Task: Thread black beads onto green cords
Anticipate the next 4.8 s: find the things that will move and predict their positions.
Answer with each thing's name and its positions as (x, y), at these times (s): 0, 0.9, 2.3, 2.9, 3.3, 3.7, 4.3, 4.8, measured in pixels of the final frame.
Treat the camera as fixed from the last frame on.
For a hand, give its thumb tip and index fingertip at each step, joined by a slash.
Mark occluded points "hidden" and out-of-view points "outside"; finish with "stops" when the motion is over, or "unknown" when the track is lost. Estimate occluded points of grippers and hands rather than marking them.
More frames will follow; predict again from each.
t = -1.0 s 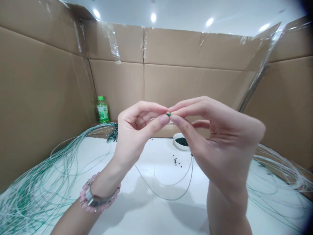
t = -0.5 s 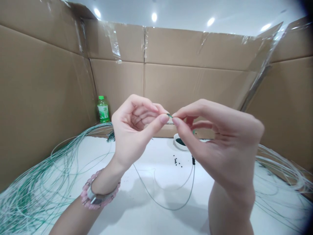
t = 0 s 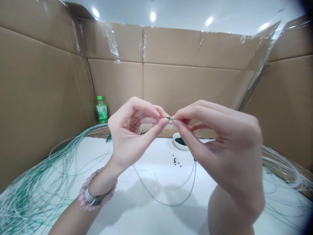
green and white cords with black beads: (178, 204) (178, 201) (195, 200) (177, 210) (179, 209) (179, 206) (176, 205) (174, 214)
black bead: (169, 118) hidden (171, 122) (164, 118) (164, 118) (167, 118) (166, 117) (160, 111)
left hand: (170, 122)/(161, 118) (166, 116)/(154, 116) (170, 120)/(169, 122) (166, 119)/(163, 117) (167, 118)/(165, 117) (166, 121)/(167, 119) (167, 120)/(170, 117) (161, 114)/(163, 113)

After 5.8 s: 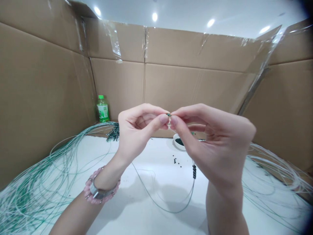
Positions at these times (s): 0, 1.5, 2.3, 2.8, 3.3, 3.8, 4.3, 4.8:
green and white cords with black beads: (178, 212) (177, 205) (173, 205) (170, 203) (169, 207) (173, 209) stops
black bead: (168, 114) (174, 127) (169, 117) (167, 113) (167, 114) (162, 110) stops
left hand: (169, 116)/(171, 116) (173, 130)/(177, 127) (170, 120)/(172, 119) (166, 116)/(170, 115) (167, 116)/(168, 115) (164, 110)/(165, 112) (166, 110)/(166, 111) (166, 111)/(166, 110)
right hand: (175, 121)/(173, 125) (183, 112)/(184, 113) (176, 111)/(175, 113) (172, 112)/(168, 111) (169, 116)/(166, 116) (175, 118)/(175, 124) (176, 119)/(175, 125) (173, 119)/(174, 124)

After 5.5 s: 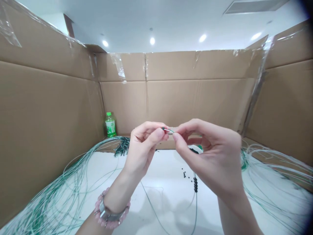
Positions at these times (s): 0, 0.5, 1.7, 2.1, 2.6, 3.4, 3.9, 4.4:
green and white cords with black beads: (195, 219) outside (185, 226) (183, 222) (184, 226) outside outside outside
black bead: (163, 129) (163, 127) (168, 129) (167, 130) (165, 129) (183, 157) (200, 184) (197, 185)
left hand: (165, 128)/(165, 128) (166, 129)/(165, 128) (169, 131)/(170, 130) (165, 129)/(171, 131) (163, 127)/(168, 133) (165, 128)/(171, 133) (173, 135)/(174, 136) (173, 140)/(174, 144)
right hand: (175, 137)/(174, 140) (175, 136)/(175, 141) (179, 132)/(173, 139) (172, 132)/(170, 136) (170, 131)/(166, 136) (180, 136)/(179, 142) (179, 139)/(177, 142) (173, 145)/(177, 115)

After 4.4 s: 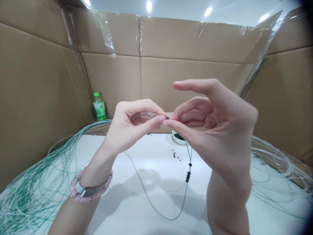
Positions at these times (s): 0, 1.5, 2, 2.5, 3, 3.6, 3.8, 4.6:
green and white cords with black beads: (174, 219) (172, 201) (171, 206) (172, 202) (173, 203) (157, 192) (156, 185) (157, 211)
black bead: (190, 164) (185, 150) (188, 158) (189, 156) (188, 156) (160, 131) (152, 135) (171, 150)
left hand: (167, 120)/(168, 124) (145, 94)/(157, 106) (165, 105)/(163, 114) (165, 108)/(165, 114) (164, 111)/(167, 112) (132, 88)/(133, 88) (125, 85)/(126, 85) (146, 99)/(148, 100)
right hand: (167, 124)/(175, 87) (170, 114)/(167, 122) (168, 115)/(163, 125) (163, 115)/(170, 117) (161, 115)/(169, 114) (159, 155)/(153, 149) (157, 157)/(161, 162) (174, 152)/(148, 118)

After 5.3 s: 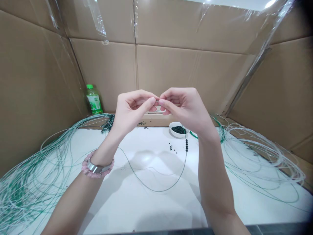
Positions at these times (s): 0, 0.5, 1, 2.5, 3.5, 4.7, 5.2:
green and white cords with black beads: (165, 190) (164, 190) (166, 192) (169, 185) (190, 181) (175, 200) (169, 201)
black bead: (186, 140) (187, 140) (187, 144) (189, 138) (205, 138) hidden hidden
black bead: hidden hidden hidden hidden (170, 145) (161, 89) (159, 89)
left hand: (157, 99)/(160, 100) (154, 98)/(156, 101) (160, 97)/(158, 102) (163, 126)/(162, 126) (171, 143)/(169, 141) (165, 86)/(163, 86) (160, 84)/(163, 85)
right hand: (159, 101)/(158, 108) (161, 102)/(159, 110) (161, 99)/(162, 107) (166, 90)/(168, 95) (184, 86)/(185, 92) (167, 99)/(167, 96) (164, 102)/(165, 98)

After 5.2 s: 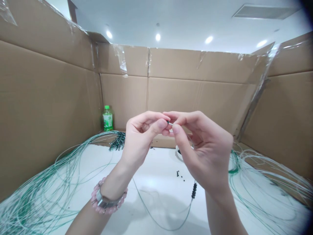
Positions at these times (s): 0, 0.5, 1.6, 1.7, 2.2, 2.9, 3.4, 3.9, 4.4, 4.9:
green and white cords with black beads: (175, 229) (175, 227) (174, 225) (176, 226) (176, 228) (182, 222) (187, 212) (188, 219) (178, 216) (179, 210)
black bead: (168, 123) (171, 125) (172, 124) (174, 125) hidden hidden (213, 154) (221, 158) (211, 150) hidden
black bead: hidden hidden hidden hidden hidden hidden hidden (177, 172) (178, 159) (169, 121)
left hand: (168, 120)/(170, 120) (172, 124)/(173, 123) (173, 123)/(173, 123) (173, 125)/(174, 123) (171, 123)/(172, 125) (172, 124)/(175, 127) (176, 157)/(178, 157) (179, 174)/(177, 172) (182, 159)/(179, 160) (172, 120)/(172, 124)
right hand: (171, 132)/(172, 130) (171, 131)/(172, 129) (176, 130)/(174, 129) (176, 130)/(173, 130) (173, 129)/(172, 128) (176, 131)/(173, 136) (195, 122)/(196, 127) (203, 125)/(203, 128) (195, 117)/(195, 122) (177, 123)/(177, 124)

